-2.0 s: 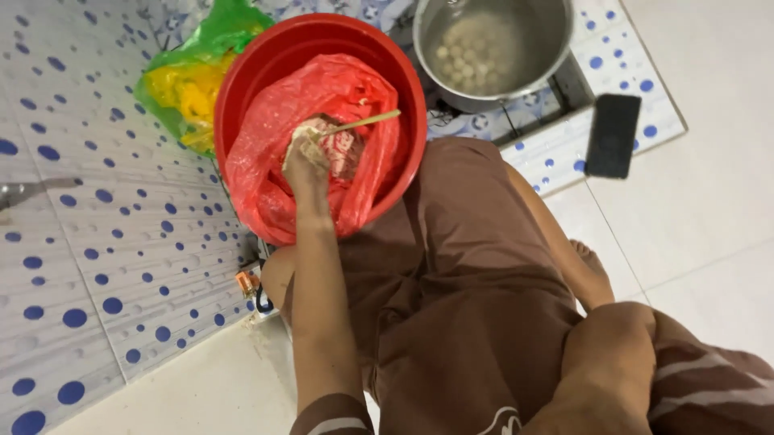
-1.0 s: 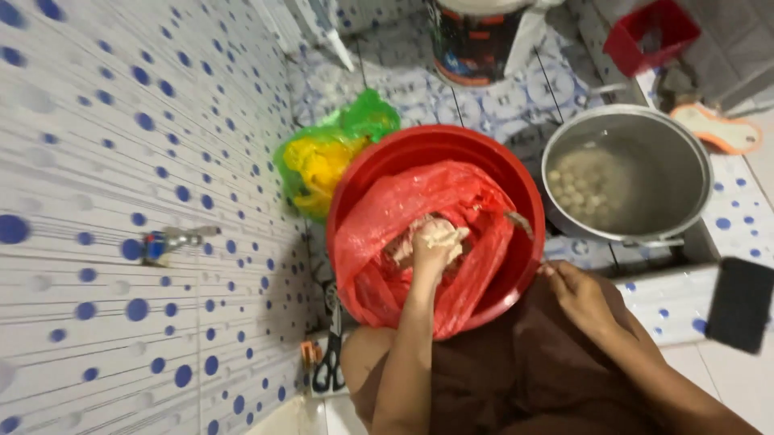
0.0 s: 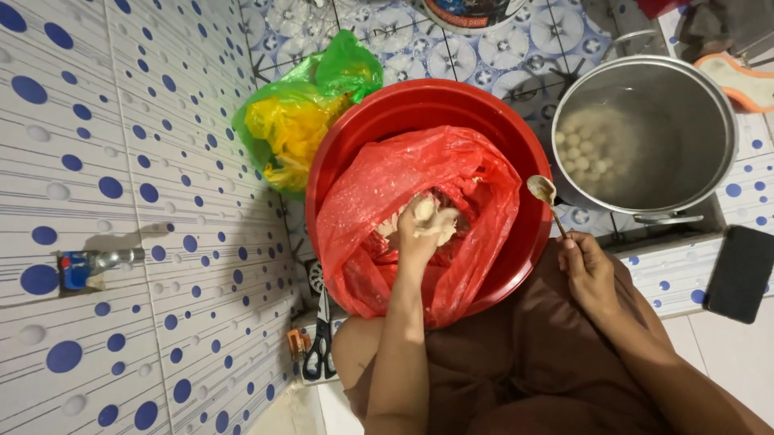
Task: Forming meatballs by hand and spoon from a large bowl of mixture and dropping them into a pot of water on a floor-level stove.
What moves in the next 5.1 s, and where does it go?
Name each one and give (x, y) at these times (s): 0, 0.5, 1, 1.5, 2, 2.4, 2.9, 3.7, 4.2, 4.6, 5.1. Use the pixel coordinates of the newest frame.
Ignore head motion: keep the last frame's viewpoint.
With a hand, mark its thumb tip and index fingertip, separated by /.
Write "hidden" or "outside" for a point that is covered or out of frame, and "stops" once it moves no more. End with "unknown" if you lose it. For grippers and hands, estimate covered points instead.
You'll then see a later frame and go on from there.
gold metal spoon: (551, 209) (555, 209) (556, 199) (503, 199) (461, 205) (460, 224) (603, 145) (636, 122) (474, 226) (461, 224) (501, 214)
handful of pale meat paste: (433, 222) (434, 224) (429, 216) (431, 222) (441, 227) (434, 222) (426, 223) (425, 222) (429, 219) (443, 215) (416, 214)
pale meatball: (423, 209) (420, 216) (422, 211) (425, 212) (427, 213) (432, 215) (587, 131) hidden hidden hidden hidden
left hand: (443, 210)/(436, 211) (446, 220)/(437, 211) (455, 210)/(440, 197) (450, 205)/(442, 206) (459, 219)/(446, 209) (454, 221)/(436, 209) (438, 216)/(434, 215) (437, 212)/(429, 216) (450, 212)/(430, 204) (459, 207)/(457, 201) (435, 209)/(417, 203)
right hand: (570, 240)/(557, 241) (569, 238)/(557, 240) (571, 232)/(559, 232) (530, 230)/(521, 221) (504, 235)/(488, 231) (486, 242)/(479, 241) (635, 162)/(631, 158) (664, 136)/(660, 132) (517, 239)/(507, 234) (497, 234)/(488, 232) (538, 240)/(531, 230)

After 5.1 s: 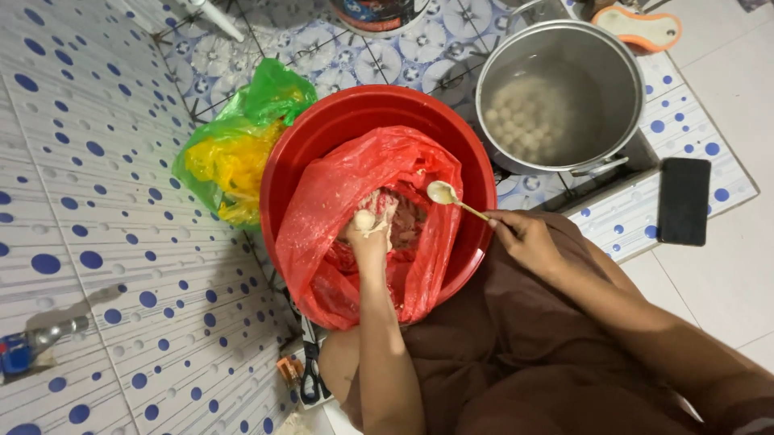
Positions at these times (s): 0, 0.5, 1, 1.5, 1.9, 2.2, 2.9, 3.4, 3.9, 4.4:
gold metal spoon: (461, 204) (463, 196) (464, 196) (462, 195) (464, 195) (460, 192) (398, 213) (430, 216) (528, 125) (460, 191)
handful of pale meat paste: (376, 224) (380, 222) (383, 225) (382, 225) (382, 220) (384, 225) (401, 225) (401, 223) (392, 222) (383, 226)
pale meatball: (364, 220) (366, 219) (368, 218) (370, 217) (375, 218) (374, 217) (385, 218) (402, 209) (514, 124) hidden
left hand: (392, 215)/(374, 213) (401, 210)/(389, 207) (394, 207)/(391, 205) (391, 208)/(386, 213) (402, 213)/(386, 208) (392, 206)/(392, 212) (416, 213)/(404, 208) (411, 216)/(404, 221) (405, 217)/(398, 227) (383, 206)/(375, 215)
right hand: (492, 222)/(483, 214) (492, 213)/(481, 205) (490, 212)/(480, 205) (491, 212)/(481, 204) (490, 211)/(480, 203) (488, 209)/(477, 201) (443, 225)/(429, 222) (465, 221)/(457, 218) (549, 136)/(544, 134) (494, 200)/(483, 197)

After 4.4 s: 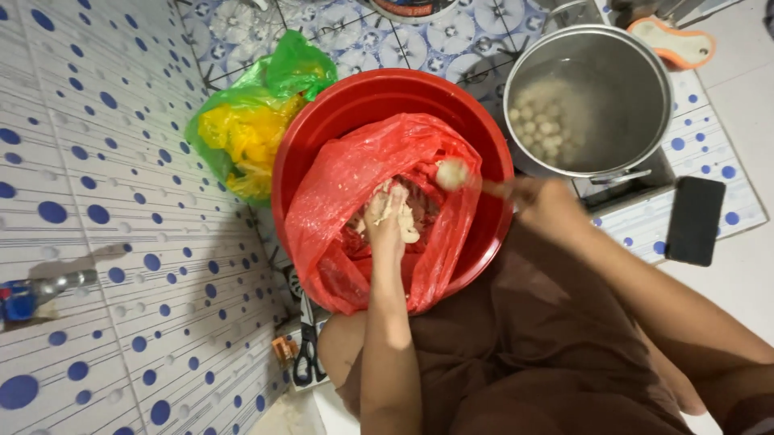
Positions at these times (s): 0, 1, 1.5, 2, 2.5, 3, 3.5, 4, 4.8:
gold metal spoon: (479, 185) (483, 206) (477, 197) (478, 198) (478, 196) (439, 193) (429, 212) (517, 153) (500, 151)
handful of pale meat paste: (394, 213) (389, 215) (403, 215) (400, 210) (410, 215) (411, 214) (412, 219) (406, 214) (405, 212)
pale meatball: hidden hidden hidden hidden (398, 208) (402, 207) (402, 208) (487, 138) hidden
left hand: (397, 192)/(386, 202) (404, 203)/(397, 210) (418, 198)/(416, 198) (405, 193)/(387, 200) (430, 201)/(417, 208) (437, 204)/(419, 194) (427, 209)/(420, 200) (417, 209)/(412, 213) (418, 201)/(408, 207)
right hand: (513, 197)/(502, 193) (513, 223)/(500, 215) (504, 219)/(490, 208) (506, 218)/(497, 208) (506, 214)/(498, 204) (487, 215)/(472, 208) (466, 232)/(451, 224) (548, 169)/(541, 164) (539, 174)/(523, 166)

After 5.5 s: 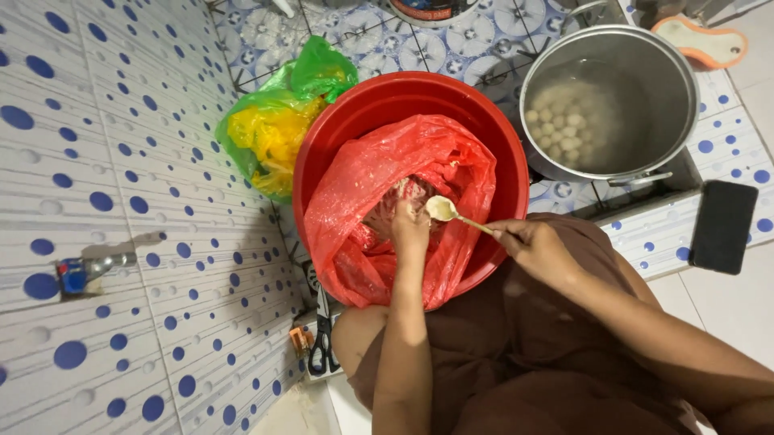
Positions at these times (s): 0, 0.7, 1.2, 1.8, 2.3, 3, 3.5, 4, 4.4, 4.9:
gold metal spoon: (463, 220) (501, 206) (501, 197) (503, 192) (499, 196) stops
handful of pale meat paste: (410, 208) hidden hidden (414, 201) (404, 223) (412, 220) (421, 224) (418, 221) (413, 214) (411, 214)
left hand: (430, 211)/(423, 209) (409, 200)/(402, 193) (408, 198)/(406, 194) (426, 202)/(418, 210) (422, 207)/(408, 204) (405, 196)/(405, 201) (431, 206)/(418, 202) (431, 205)/(419, 210) (429, 203)/(420, 197) (415, 196)/(418, 205)
right hand: (494, 235)/(484, 228) (542, 231)/(527, 222) (539, 223)/(528, 213) (537, 222)/(526, 211) (527, 222)/(517, 209) stops

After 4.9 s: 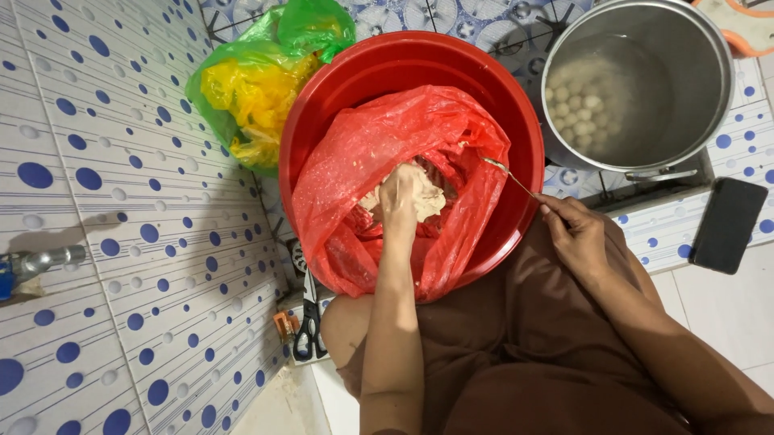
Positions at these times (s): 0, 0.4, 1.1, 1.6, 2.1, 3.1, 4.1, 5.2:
gold metal spoon: (512, 176) (515, 175) (452, 174) (443, 187) (575, 134) (629, 99) (541, 158) (549, 153)
pale meatball: (410, 184) (411, 183) (416, 182) (416, 181) (539, 122) hidden hidden hidden
left hand: (425, 174)/(427, 184) (446, 181)/(428, 177) (451, 181)/(432, 174) (448, 186)/(444, 180) (443, 186)/(434, 197) (414, 202)/(405, 195) (446, 182)/(427, 179) (432, 172)/(425, 180)
right hand: (545, 208)/(537, 197) (546, 206)/(538, 194) (508, 201)/(492, 193) (484, 209)/(469, 201) (624, 155)/(610, 145) (668, 113)/(666, 119) (556, 195)/(551, 185) (561, 190)/(560, 181)

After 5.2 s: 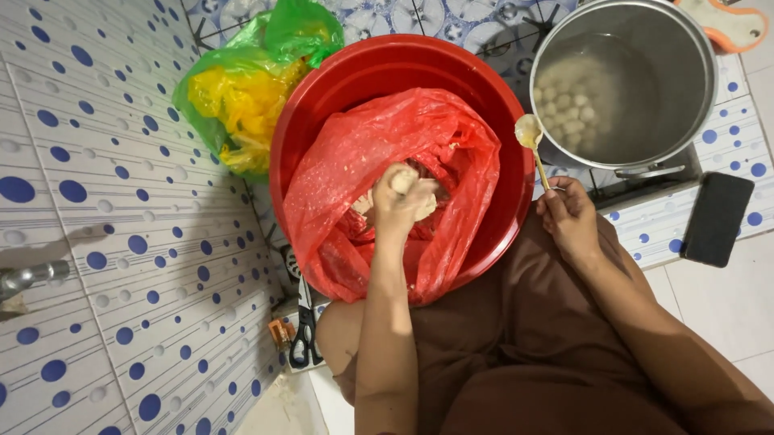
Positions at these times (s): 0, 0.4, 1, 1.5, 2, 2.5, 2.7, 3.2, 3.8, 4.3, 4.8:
gold metal spoon: (537, 153) (536, 151) (537, 152) (536, 152) (505, 150) (448, 170) (444, 167) (454, 188) (592, 105) (602, 112) (615, 84)
pale meatball: (403, 180) (405, 182) hidden hidden (405, 184) (412, 178) (412, 179) (427, 176) (573, 104) hidden hidden
left hand: (421, 175)/(414, 183) (442, 184)/(424, 178) (439, 177)/(425, 164) (430, 170)/(428, 180) (453, 180)/(430, 188) (457, 175)/(436, 168) (442, 178)/(427, 173) (430, 184)/(424, 182) (418, 208)/(419, 183) (419, 199)/(424, 199) (422, 182)/(400, 180)
right hand: (550, 190)/(549, 180) (551, 189)/(550, 179) (551, 189)/(548, 179) (554, 188)/(552, 178) (538, 186)/(531, 176) (497, 196)/(487, 188) (496, 193)/(483, 189) (491, 207)/(484, 206) (625, 118)/(616, 114) (634, 120)/(631, 120) (649, 103)/(637, 103)

